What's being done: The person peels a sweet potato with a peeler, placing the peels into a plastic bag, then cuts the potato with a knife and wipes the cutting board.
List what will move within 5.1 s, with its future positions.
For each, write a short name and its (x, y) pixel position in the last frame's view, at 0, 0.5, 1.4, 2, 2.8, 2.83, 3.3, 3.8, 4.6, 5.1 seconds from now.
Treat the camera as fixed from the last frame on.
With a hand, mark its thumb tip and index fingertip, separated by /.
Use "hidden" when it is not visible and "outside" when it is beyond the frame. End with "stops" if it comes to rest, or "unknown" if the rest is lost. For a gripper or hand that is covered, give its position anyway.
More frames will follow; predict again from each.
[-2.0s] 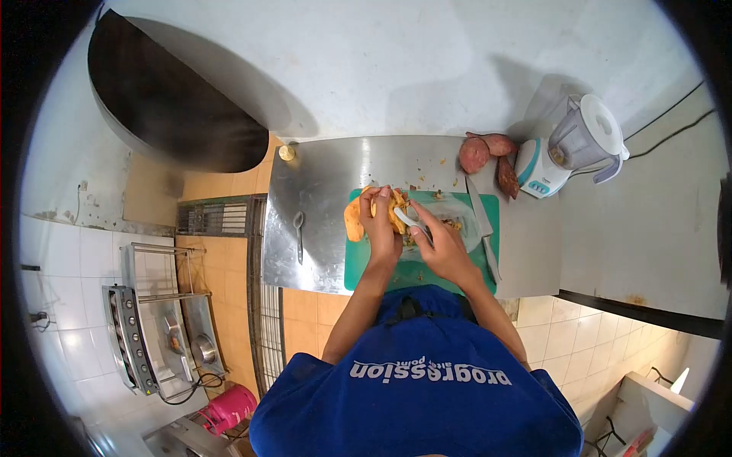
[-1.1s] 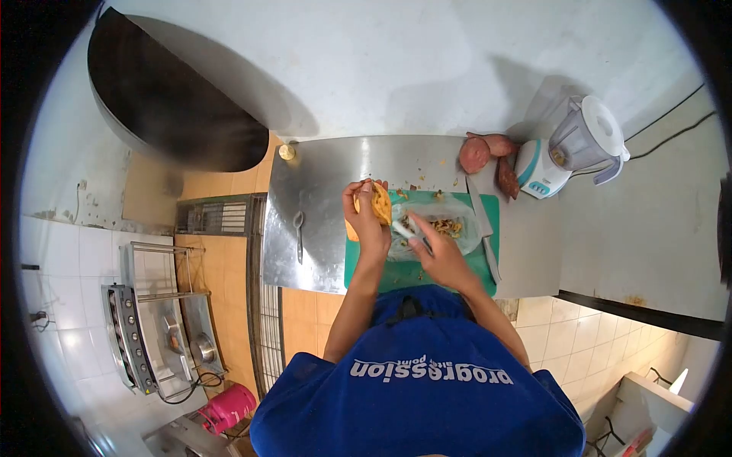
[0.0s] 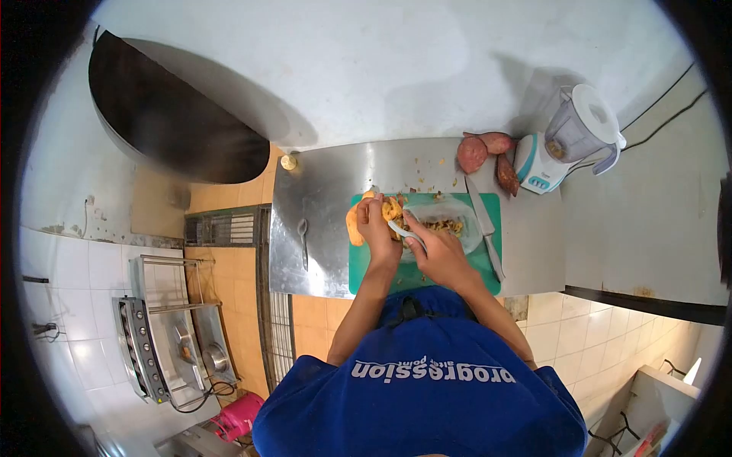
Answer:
partly peeled orange sweet potato: (389, 213) (389, 214) (410, 225) (419, 224) (377, 224) (376, 224) (380, 218) (388, 208) (394, 190) (340, 171)
pale Y-shaped peeler: (405, 230) (405, 231) (434, 198) (447, 209) (399, 238) (398, 238) (395, 237) (400, 226) (410, 211) (432, 244)
left hand: (376, 194)/(375, 197) (377, 194)/(378, 199) (399, 200)/(412, 197) (427, 236)/(418, 201) (361, 205)/(375, 198) (360, 205)/(374, 199) (368, 203)/(383, 203) (366, 193)/(388, 193) (374, 168)/(397, 174) (311, 155)/(337, 150)
right hand: (410, 238)/(407, 209) (409, 240)/(408, 211) (422, 206)/(436, 178) (432, 203)/(424, 206) (400, 248)/(400, 215) (399, 249)/(399, 216) (398, 246)/(394, 215) (405, 233)/(400, 204) (411, 220)/(409, 183) (432, 254)/(431, 225)

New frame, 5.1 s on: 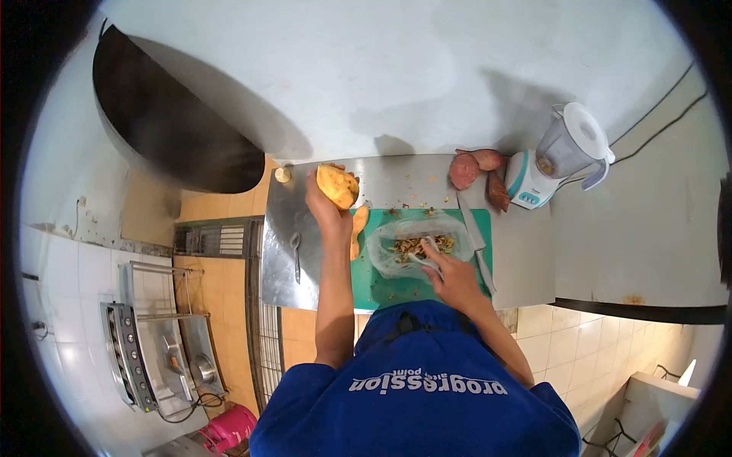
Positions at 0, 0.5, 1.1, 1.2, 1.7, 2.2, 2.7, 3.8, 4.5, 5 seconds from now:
partly peeled orange sweet potato: (337, 185) (380, 202) (387, 202) (387, 202) (374, 192) (385, 201) (360, 181) (381, 194) (385, 197) (384, 201)
pale Y-shaped peeler: (426, 258) (399, 224) (410, 219) (406, 219) (409, 219) (407, 223) (419, 238) (409, 222) (413, 209) (401, 212)
left hand: (310, 168)/(335, 164) (371, 178)/(380, 179) (381, 175)/(388, 178) (384, 178)/(391, 180) (366, 167)/(373, 169) (382, 176)/(387, 177) (338, 155)/(351, 157) (360, 164)/(372, 170) (368, 166)/(375, 170) (380, 170)/(383, 175)
right hand: (426, 268)/(425, 240) (403, 234)/(400, 199) (412, 229)/(412, 192) (409, 228)/(408, 192) (413, 230)/(411, 195) (410, 232)/(407, 199) (422, 247)/(421, 217) (415, 231)/(411, 199) (417, 219)/(414, 184) (407, 221)/(399, 186)

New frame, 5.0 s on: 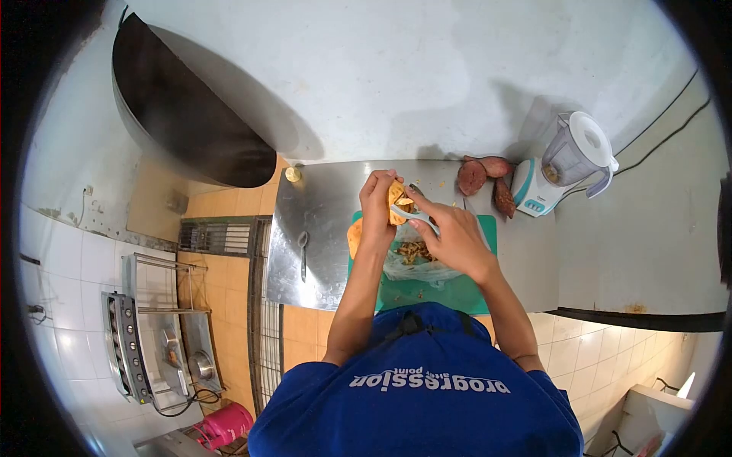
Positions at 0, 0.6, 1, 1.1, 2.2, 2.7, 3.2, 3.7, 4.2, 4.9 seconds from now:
partly peeled orange sweet potato: (395, 201) (377, 186) (394, 202) (392, 202) (382, 198) (394, 201) (367, 186) (393, 202) (383, 201) (393, 209)
pale Y-shaped peeler: (411, 211) (412, 243) (409, 210) (408, 211) (405, 234) (413, 212) (411, 257) (410, 217) (419, 243) (411, 225)
left hand: (391, 171)/(394, 176) (358, 154)/(368, 159) (387, 168)/(390, 176) (387, 169)/(390, 178) (368, 168)/(373, 176) (390, 169)/(390, 178) (349, 156)/(357, 160) (383, 173)/(387, 179) (368, 172)/(373, 177) (382, 179)/(387, 183)
right hand: (416, 221)/(410, 186) (414, 251)/(410, 221) (414, 219)/(410, 184) (411, 220)/(407, 185) (411, 243)/(408, 215) (416, 220)/(412, 188) (414, 260)/(410, 235) (413, 223)/(408, 191) (421, 251)/(419, 226) (414, 234)/(412, 205)

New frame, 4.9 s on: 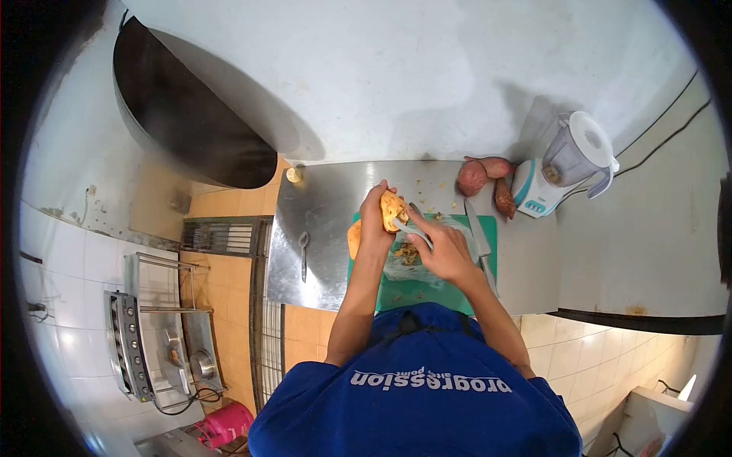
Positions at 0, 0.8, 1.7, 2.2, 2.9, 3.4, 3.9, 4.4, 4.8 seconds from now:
partly peeled orange sweet potato: (392, 210) (387, 203) (391, 208) (380, 203) (377, 189) (373, 217) (376, 236) (384, 223) (384, 212)
pale Y-shaped peeler: (409, 226) (416, 227) (413, 232) (411, 216) (408, 231) (446, 257) (459, 261) (441, 239) (411, 237)
left hand: (381, 180)/(386, 184) (375, 174)/(378, 179) (376, 183)/(379, 188) (361, 180)/(376, 180) (360, 170)/(365, 170) (361, 198)/(366, 198) (365, 219)/(370, 217) (372, 203)/(381, 204) (369, 191)/(374, 189)
right hand: (412, 235)/(411, 206) (416, 235)/(417, 206) (416, 244)/(416, 216) (414, 223)/(414, 196) (409, 239)/(407, 213) (445, 261)/(451, 252) (457, 265)/(461, 258) (441, 251)/(443, 232) (410, 247)/(407, 213)

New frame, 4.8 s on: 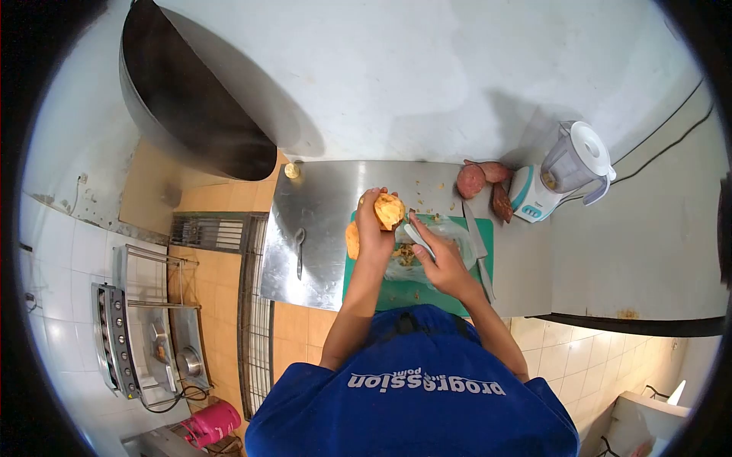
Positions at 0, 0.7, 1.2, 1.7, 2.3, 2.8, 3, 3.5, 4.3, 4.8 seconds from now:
partly peeled orange sweet potato: (389, 210) (387, 207) (388, 210) (386, 212) (390, 221) (376, 210) (372, 205) (396, 218) (406, 223) (398, 217)
pale Y-shaped peeler: (417, 235) (406, 237) (413, 216) (415, 233) (413, 231) (425, 253) (432, 240) (426, 223) (424, 225) (415, 238)
left hand: (375, 188)/(379, 186) (369, 187)/(374, 187) (378, 188)/(378, 187) (376, 179)/(377, 189) (387, 191)/(382, 201) (362, 185)/(367, 190) (358, 184)/(367, 184) (383, 195)/(395, 192) (400, 201)/(400, 202) (394, 199)/(394, 194)
right hand: (417, 245)/(414, 211) (409, 247)/(408, 218) (416, 222)/(416, 193) (417, 240)/(413, 213) (416, 236)/(411, 208) (431, 260)/(426, 238) (435, 250)/(433, 227) (433, 231)/(430, 207) (426, 231)/(427, 212) (420, 246)/(419, 227)

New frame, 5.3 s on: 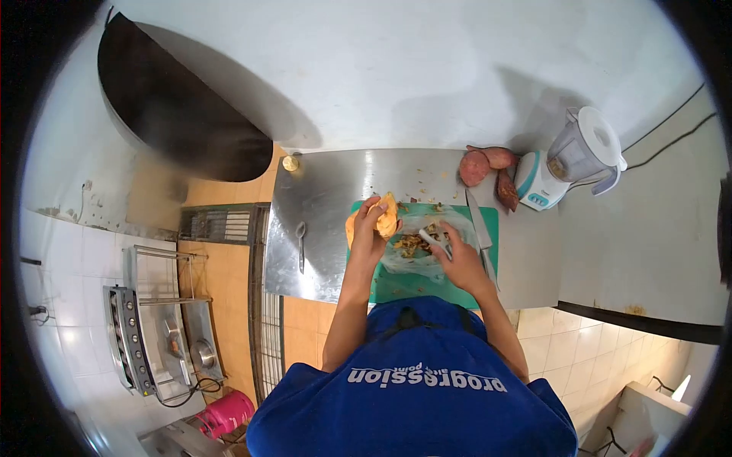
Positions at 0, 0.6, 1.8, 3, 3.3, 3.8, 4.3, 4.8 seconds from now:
partly peeled orange sweet potato: (385, 217) (396, 229) (385, 228) (385, 212) (380, 218) (388, 212) (385, 213) (376, 207)
pale Y-shaped peeler: (431, 239) (458, 251) (403, 240) (408, 229) (416, 251) (409, 230) (420, 233) (420, 243)
left hand: (382, 201)/(380, 197) (394, 221)/(391, 213) (378, 208)/(386, 201) (392, 197)/(386, 192) (371, 197)/(376, 197) (389, 197)/(389, 191) (388, 194)/(382, 189) (373, 188)/(373, 185)
right hand: (436, 244)/(442, 224) (457, 256)/(463, 252) (409, 249)/(399, 220) (416, 240)/(410, 215) (421, 260)/(417, 240) (417, 238)/(413, 217) (423, 242)/(417, 217) (423, 254)/(419, 230)

